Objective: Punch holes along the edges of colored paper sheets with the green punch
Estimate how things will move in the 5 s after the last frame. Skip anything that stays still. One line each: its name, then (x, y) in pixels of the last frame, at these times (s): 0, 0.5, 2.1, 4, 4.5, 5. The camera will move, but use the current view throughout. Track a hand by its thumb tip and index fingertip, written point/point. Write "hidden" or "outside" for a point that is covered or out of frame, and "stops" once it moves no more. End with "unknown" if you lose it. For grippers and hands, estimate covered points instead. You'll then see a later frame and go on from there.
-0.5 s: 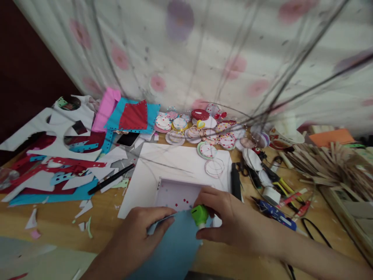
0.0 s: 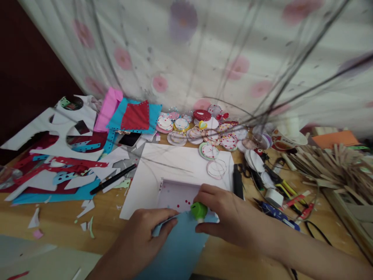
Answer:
light blue paper sheet: (174, 253) (172, 252) (168, 245) (164, 240) (167, 233) (169, 233)
green paper punch: (199, 211) (195, 219) (189, 209) (196, 210) (197, 206) (197, 210)
left hand: (177, 220)/(185, 214) (176, 219)/(184, 215) (196, 224)/(201, 193) unknown
right hand: (199, 230)/(194, 212) (196, 243)/(189, 222) (195, 219)/(190, 212) (193, 226)/(193, 212) (194, 224)/(192, 209) (197, 229)/(193, 213)

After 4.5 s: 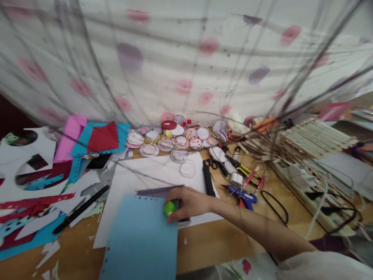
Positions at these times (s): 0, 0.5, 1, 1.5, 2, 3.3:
light blue paper sheet: (143, 243) (144, 241) (148, 253) (147, 255) (151, 259) (177, 241)
green paper punch: (170, 208) (169, 210) (172, 204) (164, 219) (158, 214) (141, 222)
right hand: (167, 224)/(167, 212) (169, 227)/(167, 215) (172, 219)/(165, 204) (163, 237)/(158, 220) (159, 232)/(150, 212) (174, 202)/(173, 198)

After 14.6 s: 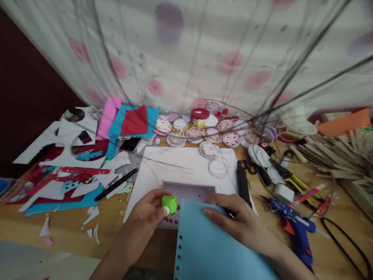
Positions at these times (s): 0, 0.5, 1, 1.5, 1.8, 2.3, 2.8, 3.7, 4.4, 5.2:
light blue paper sheet: (217, 250) (215, 250) (216, 250) (205, 251) (202, 248) (199, 247) (201, 248) (203, 247) (202, 248) (213, 251)
green paper punch: (169, 205) (170, 208) (172, 220) (175, 215) (176, 211) (177, 208) (177, 207) (177, 207) (178, 208) (185, 211)
left hand: (168, 206)/(171, 194) (172, 210)/(173, 197) (175, 225)/(176, 209) (178, 218)/(179, 206) (181, 209)/(185, 209) (183, 205)/(184, 210) (184, 204)/(183, 208) (188, 213)/(184, 206) (186, 213)/(181, 211) (184, 218)/(191, 212)
right hand: (206, 211)/(204, 220) (203, 211)/(201, 219) (203, 208)/(201, 215) (198, 201)/(197, 210) (197, 198)/(198, 207) (196, 196)/(198, 206) (196, 196)/(197, 205) (200, 196)/(199, 203) (200, 195)/(200, 204) (185, 235)/(180, 210)

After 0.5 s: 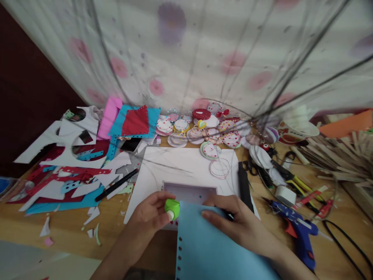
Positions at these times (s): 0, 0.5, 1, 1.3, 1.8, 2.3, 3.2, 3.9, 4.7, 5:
light blue paper sheet: (217, 253) (218, 253) (207, 254) (204, 250) (201, 249) (203, 250) (204, 249) (204, 250) (214, 253) (222, 252)
green paper punch: (172, 209) (173, 222) (176, 217) (178, 213) (179, 209) (179, 209) (179, 209) (179, 210) (186, 213) (183, 210)
left hand: (174, 212)/(174, 198) (177, 227)/(177, 211) (179, 219)/(180, 208) (183, 211)/(186, 211) (185, 207)/(185, 212) (186, 206)/(184, 210) (190, 215)/(186, 207) (188, 215)/(183, 213) (185, 220)/(193, 214) (190, 225)/(192, 207)
right hand: (204, 213)/(203, 221) (205, 210)/(203, 218) (200, 203)/(199, 211) (198, 200)/(200, 209) (198, 198)/(200, 207) (198, 198)/(199, 206) (202, 197)/(200, 205) (202, 197)/(201, 206) (187, 237)/(181, 212) (199, 224)/(187, 209)

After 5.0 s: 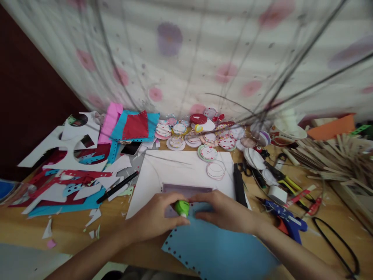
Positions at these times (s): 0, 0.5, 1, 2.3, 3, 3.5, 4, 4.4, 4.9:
light blue paper sheet: (217, 245) (224, 257) (204, 242) (183, 250) (185, 218) (188, 222) stops
green paper punch: (182, 208) (169, 204) (169, 176) (187, 206) (202, 199) stops
shallow white box of confetti: (186, 204) (186, 207) (182, 186) (180, 182) stops
smartphone: (131, 148) (131, 148) (131, 148) (131, 148) hidden hidden (139, 165) (144, 161) (142, 165)
left hand: (188, 221)/(189, 205) (168, 212)/(177, 194) (173, 182)/(172, 170) (192, 215)/(191, 195) unknown
right hand: (196, 220)/(185, 207) (223, 224)/(214, 223) (209, 206)/(203, 203) (192, 214)/(184, 199) (201, 205)/(200, 191) stops

